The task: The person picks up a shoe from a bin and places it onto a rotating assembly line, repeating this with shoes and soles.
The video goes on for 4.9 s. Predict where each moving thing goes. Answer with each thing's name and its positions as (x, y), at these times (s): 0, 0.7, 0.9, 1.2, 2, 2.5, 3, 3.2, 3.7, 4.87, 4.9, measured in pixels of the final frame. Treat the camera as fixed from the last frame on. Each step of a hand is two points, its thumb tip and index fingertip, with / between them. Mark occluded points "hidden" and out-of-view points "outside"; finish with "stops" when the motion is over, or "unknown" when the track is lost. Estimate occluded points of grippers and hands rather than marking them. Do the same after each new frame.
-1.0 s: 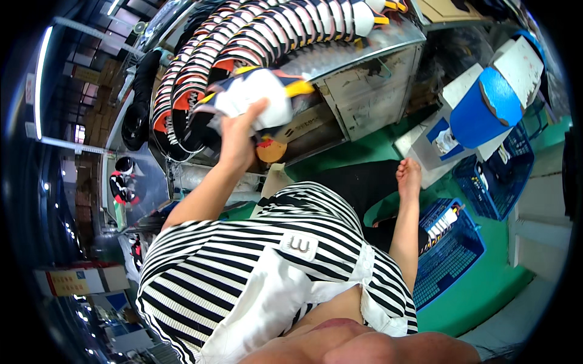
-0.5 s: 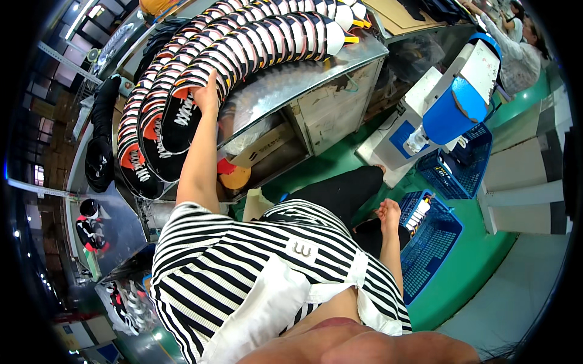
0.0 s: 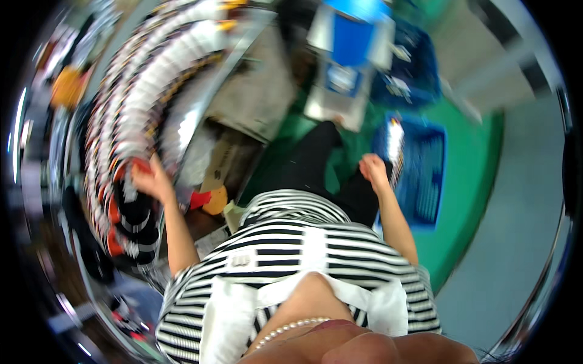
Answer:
long stack of nested shoe uppers: (394, 159) (394, 169) (398, 163) (391, 170) (417, 188) (378, 188) (341, 174) (337, 167) (344, 172) (334, 167) (334, 167)
small bunch of shoe uppers with yellow tabs: hidden hidden hidden hidden hidden hidden hidden hidden (312, 174) (305, 85) (307, 82)
left hand: (154, 155)/(141, 160) (394, 143)/(397, 139) (392, 152)/(391, 146) (387, 162)/(395, 157) (418, 170)/(423, 167) (378, 161)/(378, 159) (363, 182)/(343, 186) (349, 184)/(334, 180) (328, 179)/(329, 179) (319, 85)/(322, 83) (320, 82)/(323, 81)
right hand: (364, 156)/(363, 159) (381, 207)/(395, 201) (374, 199)/(392, 193) (381, 196)/(392, 186) (416, 208)/(429, 197) (380, 188)/(382, 176) (348, 173)/(354, 176) (361, 168)/(362, 158) (355, 171)/(363, 163) (337, 87)/(335, 90) (339, 85)/(338, 89)

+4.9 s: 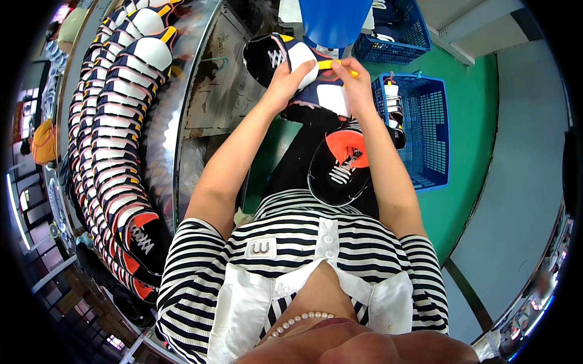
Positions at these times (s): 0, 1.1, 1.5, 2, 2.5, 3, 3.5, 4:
long stack of nested shoe uppers: (343, 159) (343, 159) (343, 159) (346, 154) (357, 157) (341, 165) (367, 161) (367, 161)
small bunch of shoe uppers with yellow tabs: (296, 71) (275, 75) (306, 64) (74, 113) (87, 76) stops
small bunch of shoe uppers with yellow tabs: hidden hidden hidden hidden hidden (335, 145) (325, 146) (276, 101)
left hand: (311, 64)/(314, 62) (310, 75)/(305, 68) (314, 45)/(322, 47) (108, 64)/(109, 55) (102, 49)/(92, 55) (361, 120)/(361, 137) (348, 124)/(358, 130) (271, 87)/(281, 89)
right hand: (334, 64)/(333, 68) (328, 67)/(329, 69) (343, 52)/(342, 56) (365, 150)/(369, 131) (374, 143)/(381, 126) (358, 134)/(367, 117) (369, 99)/(367, 94) (325, 82)/(319, 75)

